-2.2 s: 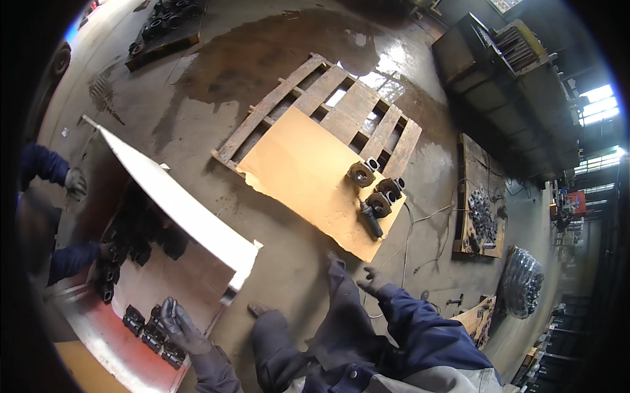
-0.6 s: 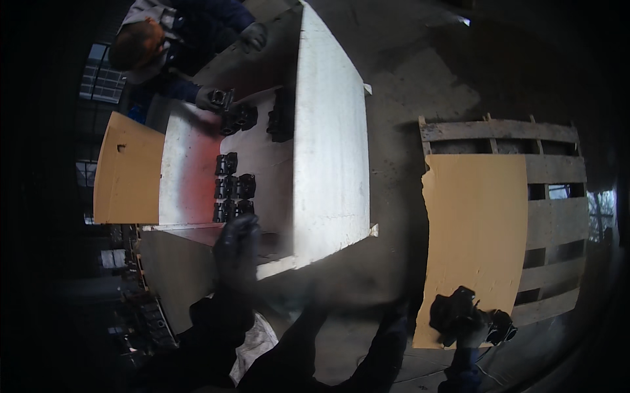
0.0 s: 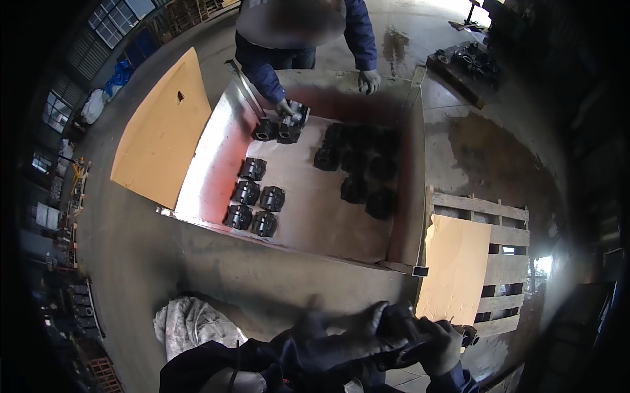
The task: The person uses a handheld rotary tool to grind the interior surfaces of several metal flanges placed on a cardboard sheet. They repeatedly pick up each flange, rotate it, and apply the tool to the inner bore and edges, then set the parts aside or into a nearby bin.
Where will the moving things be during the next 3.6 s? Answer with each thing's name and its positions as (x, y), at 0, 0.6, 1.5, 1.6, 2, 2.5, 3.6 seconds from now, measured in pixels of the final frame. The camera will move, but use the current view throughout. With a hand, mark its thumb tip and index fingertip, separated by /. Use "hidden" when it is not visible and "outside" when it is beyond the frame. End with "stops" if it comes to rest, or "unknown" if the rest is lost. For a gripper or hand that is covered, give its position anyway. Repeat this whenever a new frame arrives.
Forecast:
black flanged metal housing: (402, 332) (343, 247) (326, 182) stops
left hand: (402, 343)/(395, 299) (342, 267)/(337, 230) (319, 189)/(330, 174) (317, 189)/(328, 176) (350, 199)/(355, 172) (408, 316)/(409, 294) (458, 338)/(451, 334)
right hand: (413, 342)/(421, 321) (323, 252)/(329, 232) (422, 201)/(423, 203) (418, 200)/(418, 206) (418, 192)/(418, 192) (441, 269)/(450, 264) (467, 342)/(465, 344)

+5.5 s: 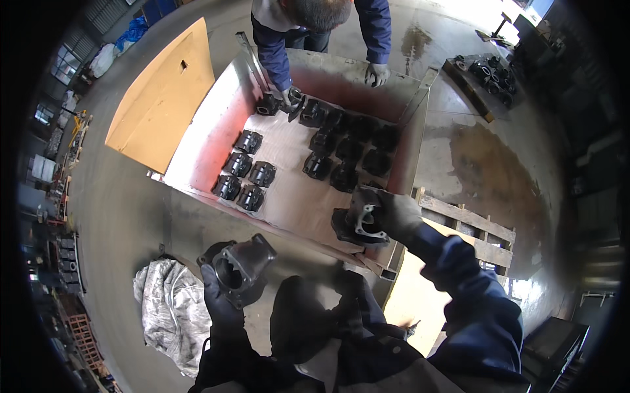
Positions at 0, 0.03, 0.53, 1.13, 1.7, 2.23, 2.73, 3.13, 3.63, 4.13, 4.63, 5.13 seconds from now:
black flanged metal housing: (239, 268) (241, 260) (284, 182) (309, 192) (331, 205) (337, 200) (341, 204) stops
black flanged metal housing: (251, 198) (251, 198) (251, 198) (251, 198) (251, 198) (253, 200) (251, 195) (252, 194) (257, 180) (294, 228) (393, 324) (422, 292)
black flanged metal housing: (263, 174) (263, 174) (263, 174) (263, 174) (263, 174) (263, 174) (263, 171) (283, 174) (296, 183) (363, 340) (399, 368) (431, 331)
left hand: (199, 268)/(228, 249) (202, 257)/(230, 241) (265, 172)/(278, 172) (299, 178)/(312, 184) (314, 194)/(318, 202) (249, 195)/(251, 202) (244, 191)/(250, 191) (253, 189)/(257, 189) (252, 182)/(255, 183) (270, 228)/(279, 215) (381, 318)/(383, 300) (408, 290)/(412, 285)
right hand: (371, 219)/(374, 199) (365, 215)/(368, 198) (353, 217)/(358, 212) (347, 221)/(350, 219) (323, 204)/(334, 188) (311, 204)/(319, 186) (259, 180)/(257, 167) (278, 175)/(296, 163) (287, 201)/(317, 187) (346, 348)/(367, 336) (391, 370)/(397, 372) (425, 335)/(432, 335)

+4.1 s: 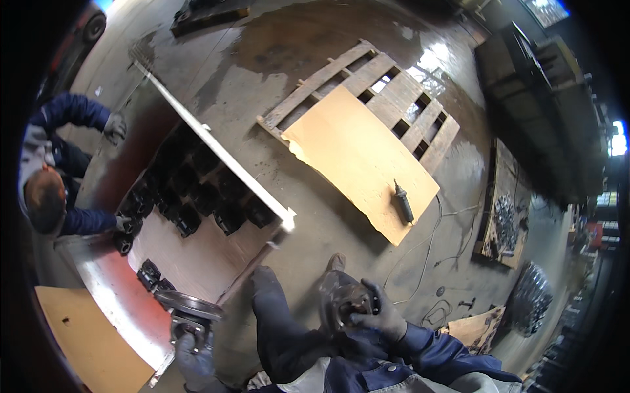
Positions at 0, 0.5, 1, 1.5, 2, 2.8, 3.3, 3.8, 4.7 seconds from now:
black flanged metal housing: (190, 316) (366, 236) (362, 168) (355, 165) stops
black flanged metal housing: (348, 305) (424, 243) (409, 181) (400, 164) stops
left hand: (188, 334)/(183, 316) (351, 247)/(332, 232) (351, 182)/(348, 176) (345, 176)/(342, 172) (345, 177)/(338, 176) (305, 290)/(299, 285) (168, 335)/(162, 333) (156, 310)/(156, 312) (173, 300)/(162, 291)
right hand: (351, 320)/(356, 281) (426, 248)/(435, 238) (412, 185)/(417, 176) (409, 164)/(405, 162) (407, 159)/(405, 154) (387, 252)/(382, 244) (235, 312)/(223, 299) (155, 287)/(143, 269) (152, 275)/(146, 262)

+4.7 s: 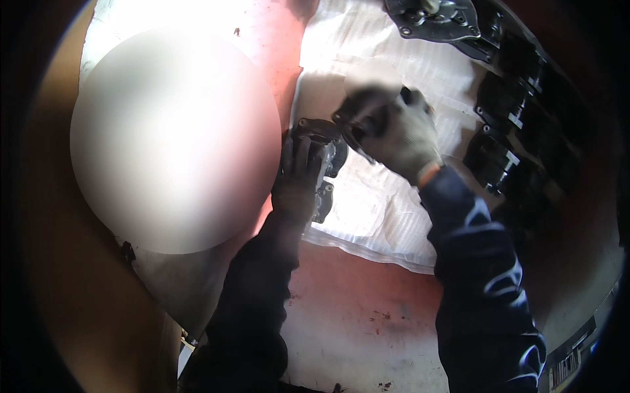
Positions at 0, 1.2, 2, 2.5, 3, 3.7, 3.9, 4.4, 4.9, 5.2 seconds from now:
black flanged metal housing: (372, 118) outside outside outside (456, 386) (504, 320) (507, 304) (503, 302) (508, 296) (510, 299)
black flanged metal housing: (315, 147) outside outside outside (477, 378) (521, 311) (541, 293) (545, 266) (538, 259) (538, 264)
left hand: (318, 178)/(319, 147) outside outside outside (464, 377)/(482, 356) (514, 307)/(522, 288) (535, 286)/(539, 275) (538, 257)/(538, 253) (529, 248)/(528, 245) (522, 260)/(520, 259)
right hand: (367, 133)/(380, 91) outside outside/(437, 392) outside/(434, 391) (447, 384)/(451, 377) (493, 317)/(494, 313) (491, 302)/(492, 301) (484, 304)/(485, 304) (488, 296)/(490, 294) (490, 303)/(489, 298)

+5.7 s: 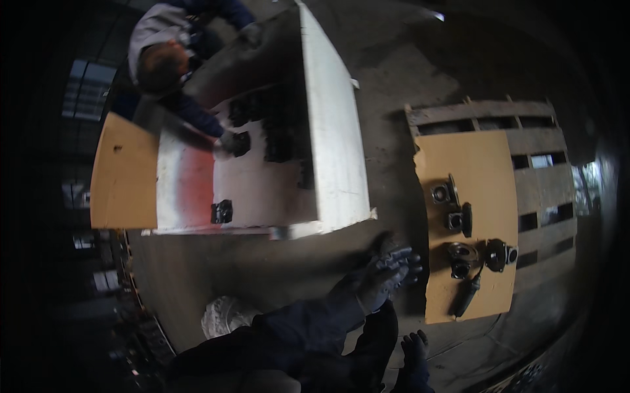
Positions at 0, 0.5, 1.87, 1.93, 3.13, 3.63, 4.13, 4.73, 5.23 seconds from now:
black flanged metal housing: (222, 211) (222, 211) (224, 210) (220, 207) (329, 381) (417, 389) (494, 321) (489, 301) (490, 301)
left hand: (397, 263)/(405, 248) (178, 238)/(179, 231) (176, 222)/(175, 219) (177, 222)/(176, 220) (261, 300)/(265, 293) (372, 358)/(377, 347) (424, 338)/(425, 331) (445, 333)/(445, 329) (452, 314)/(450, 304)
right hand: (414, 334)/(419, 330) (358, 325)/(363, 314) (220, 213)/(224, 213) (218, 212)/(222, 212) (319, 382)/(324, 379) (413, 392)/(413, 387) (484, 326)/(486, 326) (474, 314)/(482, 308) (452, 308)/(460, 306)

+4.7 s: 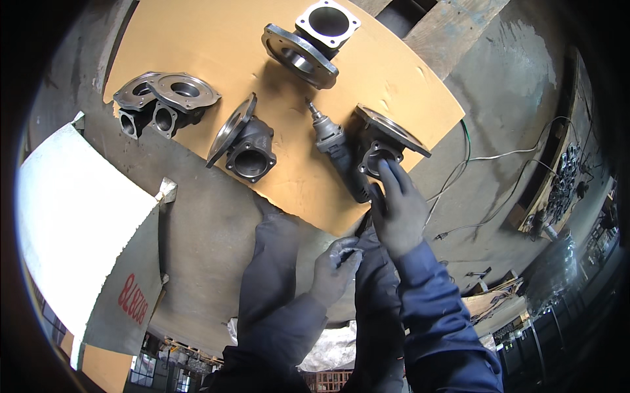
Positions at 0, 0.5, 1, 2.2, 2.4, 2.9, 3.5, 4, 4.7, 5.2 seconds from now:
gray corded rotary grinder: (339, 155) (337, 156) (372, 270) (404, 271) (402, 270) (404, 266) (385, 265) (393, 258) (415, 258) (418, 252)
left hand: (357, 255)/(356, 242) (331, 227)/(317, 207) (378, 255)/(365, 221) (397, 233)/(406, 225) (395, 227)/(403, 223) (394, 209)/(403, 209) (373, 206)/(390, 207) (385, 198)/(400, 199) (409, 202)/(418, 204) (411, 196)/(411, 195)
right hand: (378, 190)/(384, 169) (338, 202)/(356, 181) (366, 315)/(396, 277) (394, 298)/(414, 240) (395, 294)/(414, 237) (399, 283)/(413, 231) (379, 284)/(397, 225) (388, 284)/(408, 220) (414, 274)/(424, 225) (420, 264)/(425, 219)

